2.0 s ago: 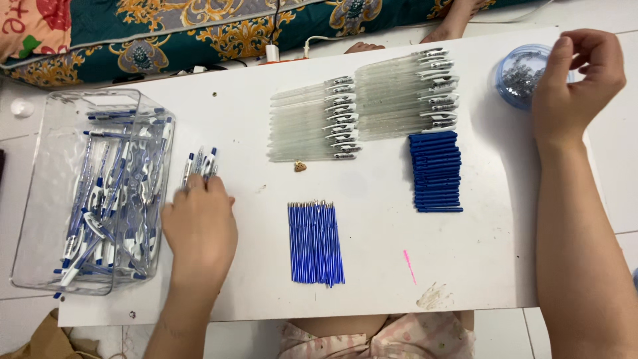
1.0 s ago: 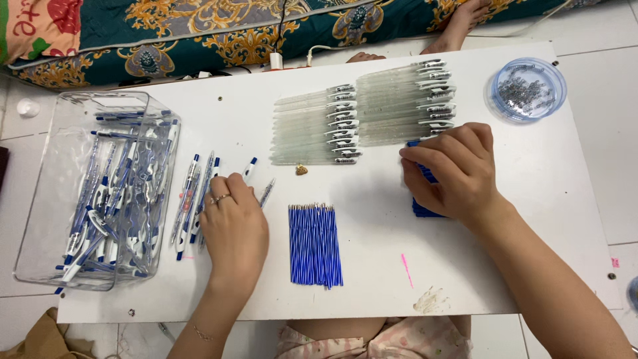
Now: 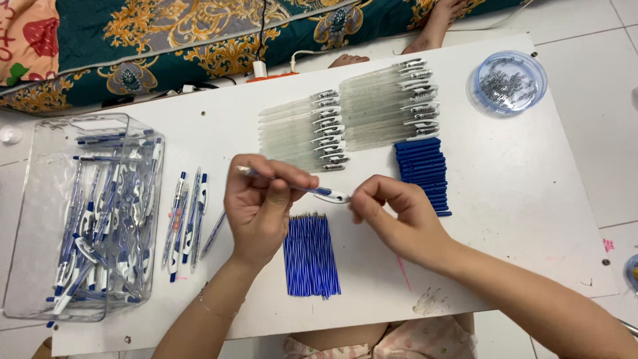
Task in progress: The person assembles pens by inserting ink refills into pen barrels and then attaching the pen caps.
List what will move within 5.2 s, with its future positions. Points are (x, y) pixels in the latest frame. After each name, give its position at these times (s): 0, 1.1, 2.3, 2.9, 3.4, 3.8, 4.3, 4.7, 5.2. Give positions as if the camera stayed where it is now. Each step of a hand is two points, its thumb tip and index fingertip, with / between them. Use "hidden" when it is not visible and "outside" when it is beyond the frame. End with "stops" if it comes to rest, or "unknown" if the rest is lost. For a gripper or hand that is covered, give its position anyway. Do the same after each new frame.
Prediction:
clear pen barrel with white clip: (294, 185) (288, 171) (258, 160) (263, 163) stops
blue pen plunger: hidden (357, 191) (482, 136) (413, 163) (423, 180) (423, 184) hidden hidden hidden
blue ink refill: hidden hidden (398, 171) (378, 197) (378, 197) (378, 197) (356, 202) (356, 231) (367, 186)
left hand: (275, 180)/(265, 177) (262, 157)/(257, 156) (228, 140)/(237, 143) (235, 141)/(243, 146) (240, 141)/(247, 148) (240, 140)/(247, 148) (241, 142)/(248, 148) stops
right hand: (354, 197)/(349, 212) (365, 190)/(359, 187) (510, 130)/(499, 127) (433, 172)/(429, 156) (453, 188)/(453, 194) (447, 193)/(445, 195) (375, 219)/(367, 217) (364, 224)/(360, 226) (390, 184)/(382, 187)

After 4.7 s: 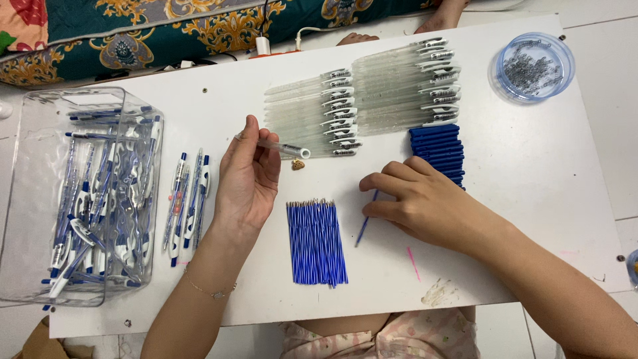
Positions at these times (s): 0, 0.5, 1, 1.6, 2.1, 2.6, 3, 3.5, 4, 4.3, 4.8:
clear pen barrel with white clip: (272, 146) (276, 145) (275, 146) (280, 149) (284, 167) (293, 166) (286, 160) (316, 157) (344, 159) (354, 168) (349, 166)
blue pen plunger: hidden hidden hidden hidden (376, 181) outside hidden hidden hidden hidden hidden
blue ink refill: (366, 218) (383, 172) (343, 231) (335, 243) (340, 243) (340, 243) (340, 243) (340, 243) (340, 243) hidden hidden
left hand: (249, 120)/(256, 128) (251, 120)/(258, 128) (252, 119)/(261, 133) (262, 121)/(264, 134) (293, 142)/(267, 143) (300, 146)/(271, 146) (253, 131)/(266, 141) (294, 144)/(286, 148) (321, 155)/(312, 156) (350, 170)/(346, 165) (325, 156)/(350, 155)
right hand: (375, 211)/(371, 214) (408, 171)/(400, 173) (342, 241)/(336, 238) (322, 254)/(319, 248) (369, 180)/(331, 193) (360, 191)/(341, 190) (520, 57)/(514, 49) (505, 66)/(494, 65) (400, 159)/(400, 151) (407, 156)/(403, 151) (387, 165)/(385, 155)

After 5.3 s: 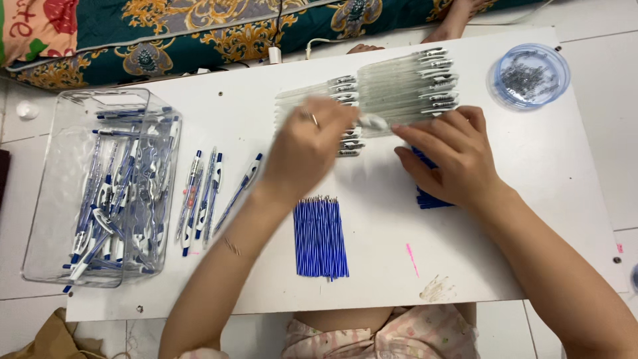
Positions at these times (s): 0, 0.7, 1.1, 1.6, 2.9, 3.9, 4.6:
clear pen barrel with white clip: (344, 120) (325, 82) (324, 82) (320, 86) stops
clear pen barrel with white clip: (237, 196) hidden hidden hidden (361, 168) (367, 192) (340, 170)
blue pen plunger: hidden hidden hidden hidden hidden (415, 166) (439, 109)
left hand: (345, 115)/(357, 114) (311, 93)/(324, 90) (308, 104)/(323, 100) (240, 162)/(242, 161) (353, 166)/(360, 160) (351, 187)/(366, 210) (334, 164)/(343, 186)
right hand: (400, 143)/(395, 128) (409, 134)/(404, 120) (408, 134)/(403, 120) (414, 128)/(409, 118) (408, 154)/(408, 155) (420, 159)/(425, 158) (466, 105)/(459, 109)

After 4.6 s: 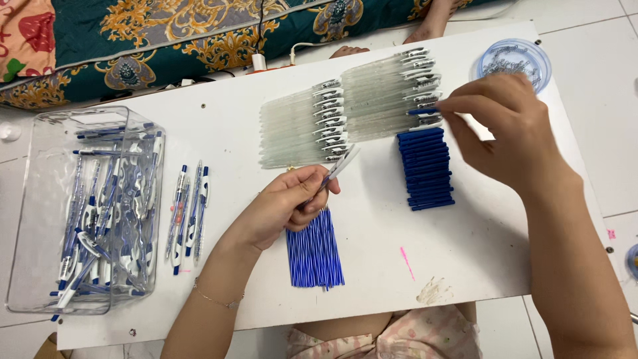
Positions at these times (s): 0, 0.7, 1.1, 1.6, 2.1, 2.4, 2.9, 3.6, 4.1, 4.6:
clear pen barrel with white clip: (329, 177) (342, 192) (377, 198) (390, 199) (397, 197) (395, 196) (398, 191) (299, 168) (281, 152) (262, 160)
blue pen plunger: (425, 111) (430, 188) (431, 186) (433, 182) (435, 189) (435, 189) hidden hidden hidden hidden
blue ink refill: hidden hidden hidden hidden hidden hidden hidden (362, 175) (396, 153) (349, 214)
left hand: (323, 172)/(334, 194) (343, 177)/(348, 201) (379, 183)/(383, 201) (389, 188)/(395, 210) (394, 193)/(403, 210) (393, 191)/(397, 210) (394, 193)/(395, 209) (337, 167)/(346, 164) (296, 153)/(337, 146) (289, 153)/(312, 161)
right hand: (451, 105)/(444, 109) (448, 191)/(442, 191) (449, 189)/(445, 187) (452, 183)/(447, 181) (469, 194)/(466, 192) (470, 196)/(464, 195) (461, 189)/(462, 179) (368, 177)/(351, 182) (407, 151)/(410, 156) (355, 227)/(344, 219)

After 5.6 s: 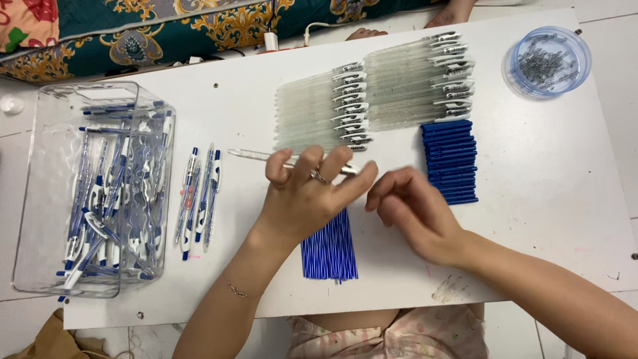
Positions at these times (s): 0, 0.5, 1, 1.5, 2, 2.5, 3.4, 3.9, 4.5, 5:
clear pen barrel with white clip: (294, 162) (304, 170) (307, 156) (304, 127) (329, 75) (333, 71) (321, 76) stops
clear pen barrel with white clip: (211, 200) (211, 200) (211, 200) (211, 200) (211, 200) (211, 200) (211, 200) (207, 179) (357, 186) (361, 194)
blue pen plunger: hidden hidden hidden hidden hidden hidden (214, 156) (206, 146) (410, 181) (405, 186)
left hand: (361, 167)/(364, 170) (364, 171)/(369, 177) (322, 156)/(337, 159) (330, 122)/(328, 117) (336, 66)/(341, 69) (347, 59)/(351, 65) (243, 184)/(211, 181) (204, 197)/(198, 197) (348, 182)/(365, 173) (349, 183)/(362, 180)
right hand: (389, 201)/(373, 192) (384, 187)/(370, 184) (558, 53)/(553, 69) (600, 43)/(595, 40) (606, 41)/(602, 38) (607, 39)/(605, 35) (603, 45)/(608, 35) (578, 57)/(586, 44) (412, 173)/(403, 178) (409, 190)/(408, 188)

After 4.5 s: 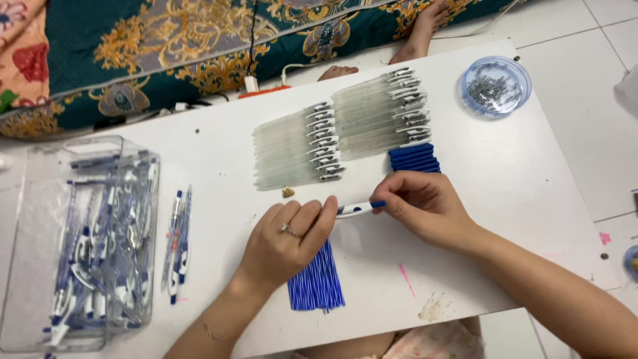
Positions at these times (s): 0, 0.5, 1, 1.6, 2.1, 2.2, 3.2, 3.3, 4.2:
clear pen barrel with white clip: (327, 214) (332, 220) (296, 199) (305, 205) (307, 204) (307, 204) (308, 225) (304, 224) (266, 207)
blue pen plunger: (378, 204) (374, 209) (426, 129) (411, 162) (413, 183) (413, 183) hidden hidden hidden
blue ink refill: hidden hidden hidden hidden hidden hidden (369, 238) (368, 237) (363, 202)
left hand: (321, 211)/(335, 201) (323, 212)/(334, 208) (287, 200)/(307, 189) (298, 200)/(311, 195) (296, 198)/(311, 193) (297, 199)/(312, 194) (325, 225)/(331, 221) (324, 221)/(329, 219) (296, 199)/(288, 186)
right hand: (379, 196)/(372, 201) (377, 212)/(377, 211) (454, 129)/(459, 124) (437, 168)/(435, 166) (442, 198)/(439, 196) (441, 199)/(439, 197) (352, 253)/(328, 234) (354, 243)/(344, 253) (381, 208)/(352, 201)

